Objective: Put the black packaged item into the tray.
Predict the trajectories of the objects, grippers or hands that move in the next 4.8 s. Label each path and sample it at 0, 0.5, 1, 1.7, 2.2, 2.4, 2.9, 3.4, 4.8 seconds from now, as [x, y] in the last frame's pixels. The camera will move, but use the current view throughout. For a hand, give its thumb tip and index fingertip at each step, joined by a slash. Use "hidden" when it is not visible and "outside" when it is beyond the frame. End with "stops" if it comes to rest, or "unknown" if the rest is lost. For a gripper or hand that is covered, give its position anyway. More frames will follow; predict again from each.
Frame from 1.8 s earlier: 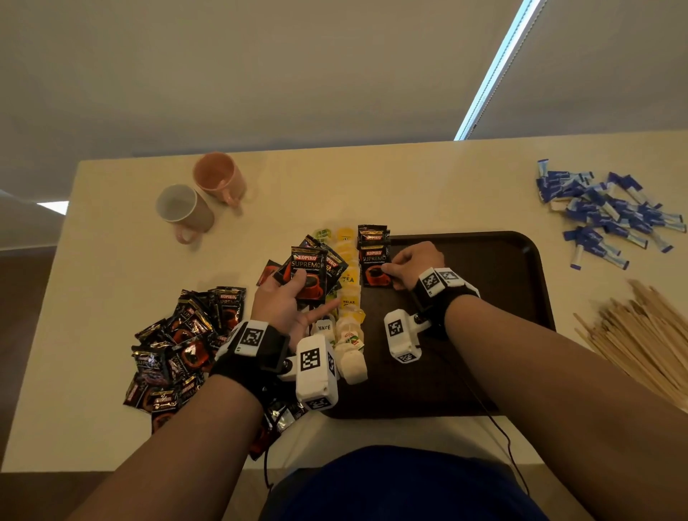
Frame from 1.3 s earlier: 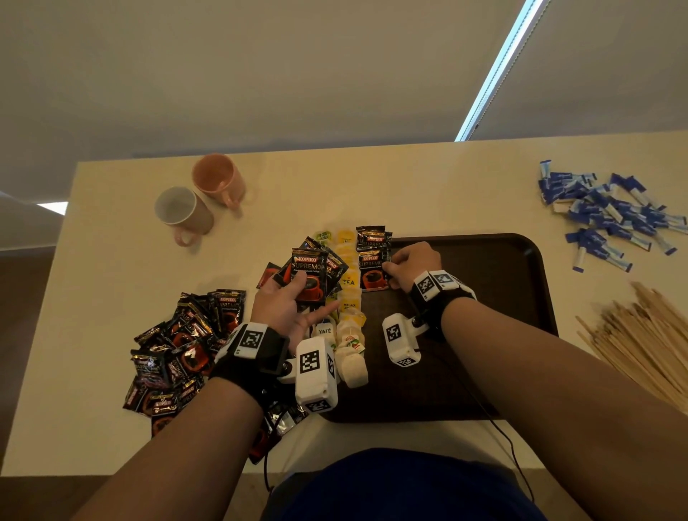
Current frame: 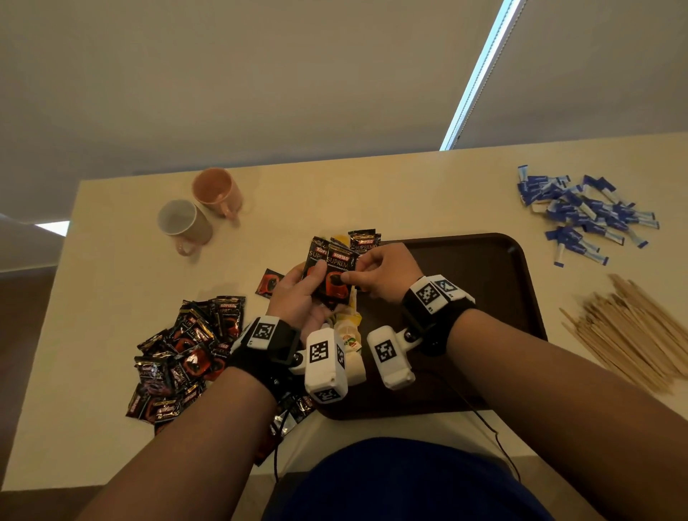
black coffee sachet: [339, 273] [353, 269] [374, 285] [370, 279] [368, 277] [368, 277] [369, 276] [369, 276] [378, 271]
left hand: [323, 267]/[328, 265] [321, 278]/[325, 268] [312, 277]/[315, 266] [312, 279]/[314, 269] stops
right hand: [340, 276]/[356, 275] [359, 270]/[366, 263] [381, 283]/[386, 276] [376, 275]/[385, 276] [375, 267]/[385, 265] [378, 261]/[385, 257] [385, 254]/[385, 256] [382, 245]/[384, 252] [382, 269]/[388, 262]

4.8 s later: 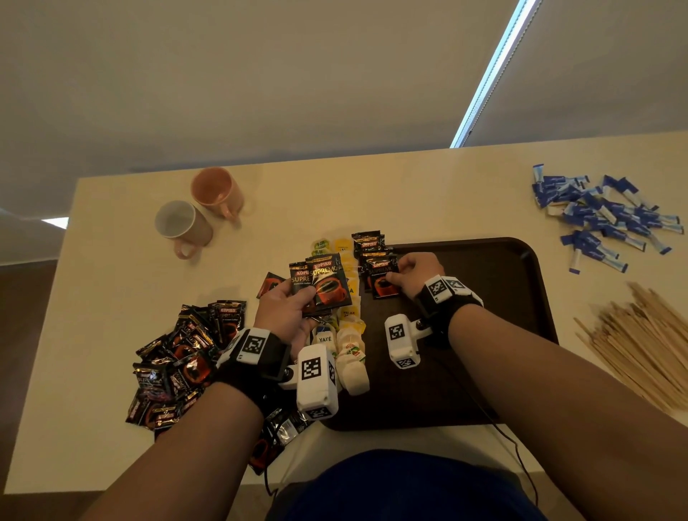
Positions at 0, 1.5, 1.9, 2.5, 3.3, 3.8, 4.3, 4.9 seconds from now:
small bunch of black coffee sachets: [320, 284] [318, 280] [323, 293] [321, 293] [324, 290] [333, 299] hidden hidden
black coffee sachet: [329, 281] [340, 276] [377, 285] [375, 285] [372, 279] hidden hidden hidden
black coffee sachet: hidden hidden [319, 292] [317, 292] [321, 289] [347, 301] [378, 288] [374, 285]
left hand: [314, 289]/[316, 280] [326, 286]/[326, 272] [323, 297]/[326, 286] [321, 298]/[324, 285] [325, 295]/[326, 284] [341, 297]/[337, 282] [326, 299]/[324, 288] [325, 299]/[323, 287]
right hand: [388, 274]/[394, 266] [346, 267]/[354, 275] [379, 282]/[387, 270] [377, 282]/[386, 274] [381, 274]/[392, 276] [358, 297]/[364, 292] [387, 287]/[392, 281] [382, 279]/[390, 282]

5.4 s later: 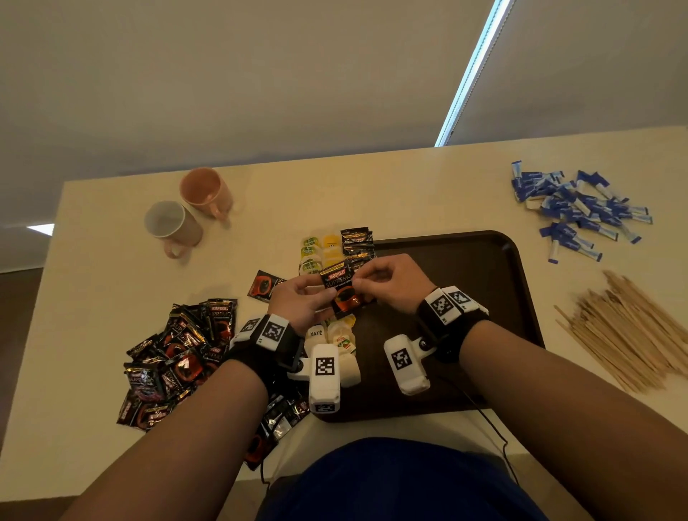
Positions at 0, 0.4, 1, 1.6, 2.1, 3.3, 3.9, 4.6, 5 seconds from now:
black coffee sachet: [343, 288] [352, 290] [363, 292] [363, 289] stops
left hand: [333, 291]/[330, 278] [343, 297]/[337, 280] [323, 292]/[324, 286] [317, 292]/[319, 286] [315, 292]/[317, 286] [307, 298]/[310, 293] [230, 325]/[229, 315] [204, 352]/[174, 303] [209, 337]/[192, 319]
right hand: [355, 281]/[355, 280] [365, 290]/[367, 284] [369, 286]/[378, 281] [363, 285]/[380, 290] [362, 279]/[382, 269] [366, 280]/[383, 266] [320, 278]/[329, 286] [240, 329]/[255, 333] [243, 323]/[257, 327]

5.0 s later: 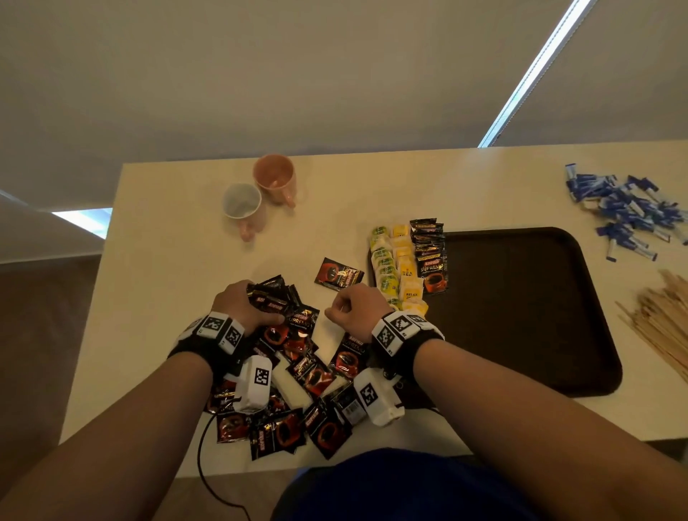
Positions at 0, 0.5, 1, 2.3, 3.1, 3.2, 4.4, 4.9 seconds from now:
large bunch of black coffee sachets: [278, 310] [271, 275] [269, 251] [362, 264] [367, 266] [371, 265] [360, 256] [362, 254]
black coffee sachet: [340, 276] [340, 276] [338, 274] [442, 289] [432, 286] [433, 285] hidden hidden
black coffee sachet: hidden hidden hidden hidden hidden hidden [397, 267] [443, 272]
left hand: [284, 320]/[262, 302] [272, 274]/[249, 259] [269, 249]/[243, 231] [378, 260]/[358, 260] [389, 258]/[354, 268] [399, 256]/[358, 267] [389, 249]/[365, 267] [375, 253]/[359, 258]
right hand: [324, 306]/[334, 311] [341, 297]/[348, 303] [331, 287]/[343, 292] [455, 286]/[455, 276] [441, 281]/[449, 275] [443, 280]/[450, 274] [393, 283]/[387, 266] [448, 286]/[445, 271]

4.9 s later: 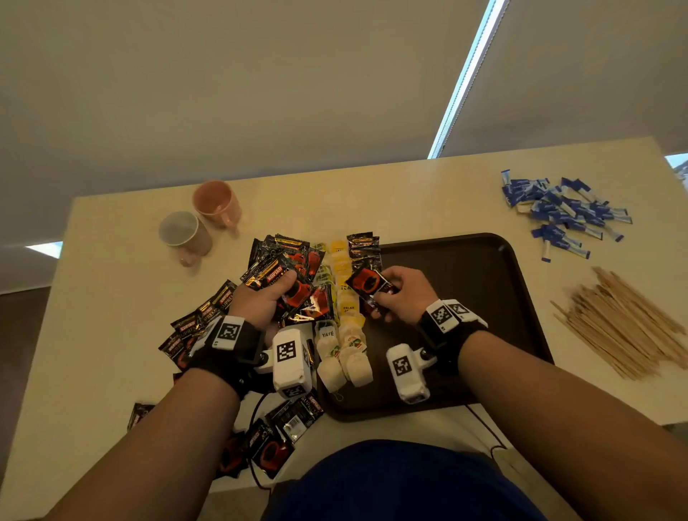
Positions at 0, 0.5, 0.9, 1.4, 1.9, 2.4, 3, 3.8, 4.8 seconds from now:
black coffee sachet: [370, 285] [393, 304] [375, 303] [373, 301] [372, 306] [372, 306] [372, 306] hidden hidden
black coffee sachet: [311, 306] [313, 306] [310, 308] [310, 306] [315, 300] [331, 311] [387, 307] [375, 309] [377, 317]
left hand: [296, 273]/[287, 277] [310, 266]/[295, 272] [297, 274]/[288, 277] [297, 272]/[288, 277] [302, 267]/[292, 273] [298, 266]/[286, 281] [296, 280]/[286, 285] [296, 277]/[285, 283] [309, 282]/[299, 283]
right hand: [375, 298]/[372, 284] [396, 303]/[392, 291] [375, 297]/[381, 286] [373, 295]/[388, 281] [347, 267]/[358, 274] [337, 309]/[337, 296] [396, 298]/[391, 293] [384, 305]/[388, 299] [333, 265]/[347, 279]

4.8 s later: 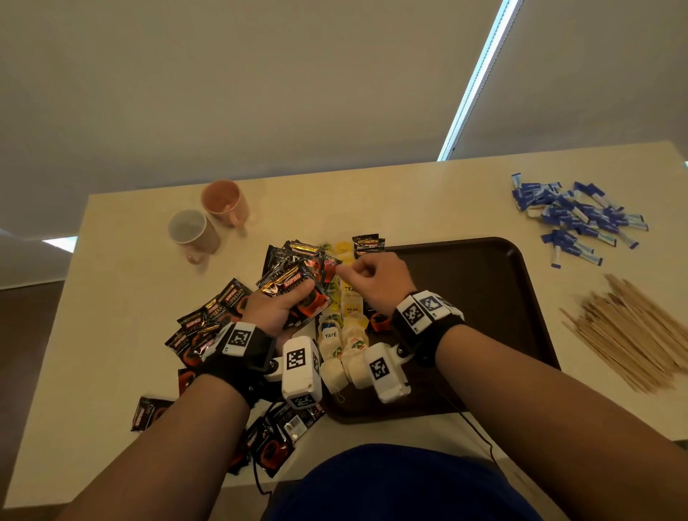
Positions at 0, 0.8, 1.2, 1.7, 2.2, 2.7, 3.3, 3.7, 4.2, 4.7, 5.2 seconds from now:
black coffee sachet: hidden [336, 295] [388, 319] [380, 318] [383, 317] [388, 335] [388, 335] [388, 335] hidden hidden hidden
black coffee sachet: hidden hidden hidden hidden hidden [310, 297] [336, 301] [389, 315] [390, 330] [382, 325] [381, 327]
right hand: [337, 266]/[350, 281] [346, 291]/[348, 281] [396, 315]/[400, 308] [388, 313]/[393, 311] [393, 307]/[400, 307] [328, 286]/[344, 299] [338, 307]/[346, 291] [400, 319]/[399, 315] [400, 330]/[403, 321] [391, 324]/[394, 318] [383, 284]/[396, 295]

